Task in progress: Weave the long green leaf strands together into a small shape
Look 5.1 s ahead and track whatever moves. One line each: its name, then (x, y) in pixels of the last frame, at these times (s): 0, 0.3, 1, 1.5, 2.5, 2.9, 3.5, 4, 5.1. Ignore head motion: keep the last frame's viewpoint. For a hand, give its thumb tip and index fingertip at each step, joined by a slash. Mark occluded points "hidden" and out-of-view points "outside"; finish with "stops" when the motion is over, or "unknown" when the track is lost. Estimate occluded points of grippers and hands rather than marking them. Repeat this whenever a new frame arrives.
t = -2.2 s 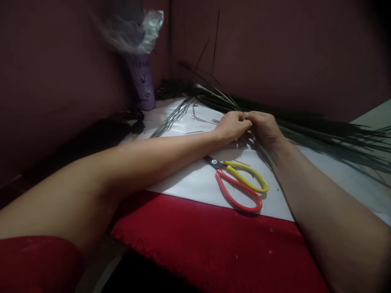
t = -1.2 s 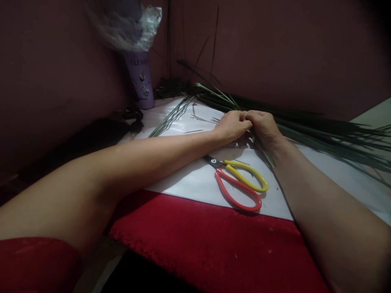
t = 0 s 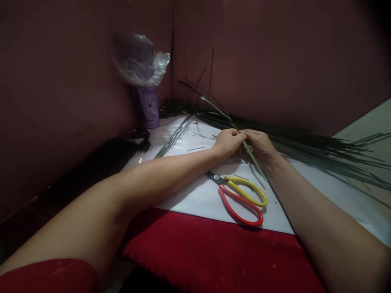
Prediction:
long green leaf strands being woven: (238, 132) (236, 131) (237, 129) (243, 128) (244, 132) (247, 132) (246, 133) (256, 132) (271, 146)
left hand: (243, 136)/(242, 144) (243, 135)/(242, 143) (240, 137)/(241, 139) (243, 139)/(243, 140) (244, 143)/(242, 147) (245, 141)/(242, 147) (252, 144)/(247, 149) (260, 141)/(252, 149) (279, 159)/(263, 162)
right hand: (238, 132)/(241, 137) (235, 130)/(235, 137) (246, 148)/(251, 151) (248, 147)/(249, 150) (248, 148)/(248, 155) (249, 147)/(247, 153) (248, 148)/(247, 155) (262, 139)/(259, 146) (295, 136)/(291, 142)

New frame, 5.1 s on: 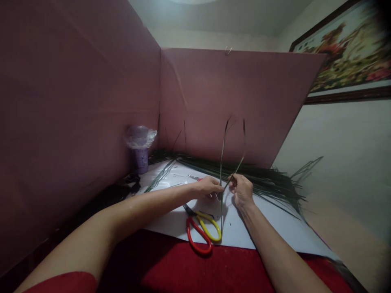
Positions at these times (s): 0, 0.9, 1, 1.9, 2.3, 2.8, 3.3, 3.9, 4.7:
long green leaf strands being woven: (222, 181) (213, 187) (211, 185) (209, 181) (211, 180) (212, 178) (202, 174) stops
left hand: (227, 189)/(220, 193) (215, 195)/(215, 192) (213, 195)/(214, 191) (213, 193)/(215, 184) (215, 191)/(214, 188) (214, 188)/(212, 188) (204, 180)/(202, 180) (202, 181)/(200, 184) (203, 182)/(202, 185)
right hand: (233, 173)/(233, 177) (222, 175)/(219, 178) (217, 177)/(215, 180) (210, 183)/(212, 184) (211, 181)/(214, 183) (213, 178)/(215, 183) (212, 193)/(210, 194) (210, 186)/(210, 186) (211, 186)/(210, 184)

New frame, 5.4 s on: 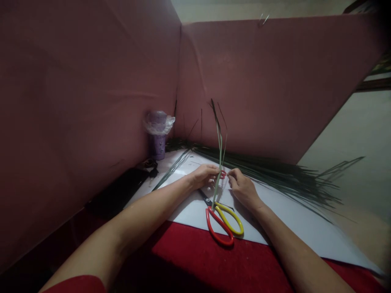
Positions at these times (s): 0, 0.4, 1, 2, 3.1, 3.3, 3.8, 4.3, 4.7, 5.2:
right hand: (230, 176)/(228, 177) (229, 176)/(228, 178) (226, 177)/(224, 179) (227, 181)/(222, 180) (227, 183)/(221, 180) (227, 182)/(221, 181) (224, 179)/(222, 181) (225, 179)/(222, 181) (227, 179)/(223, 179) (229, 178)/(227, 180)

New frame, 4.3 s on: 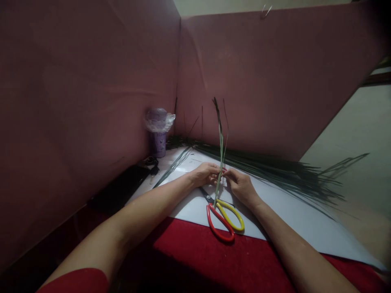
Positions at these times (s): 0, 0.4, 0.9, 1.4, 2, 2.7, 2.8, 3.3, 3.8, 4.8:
right hand: (225, 176)/(223, 178) (227, 176)/(223, 176) (229, 175)/(228, 177) (230, 173)/(227, 175) (230, 169)/(233, 169) (229, 170)/(230, 170) (230, 170)/(230, 170) (224, 173)/(226, 175) (223, 175)/(226, 176) (226, 178)/(224, 178)

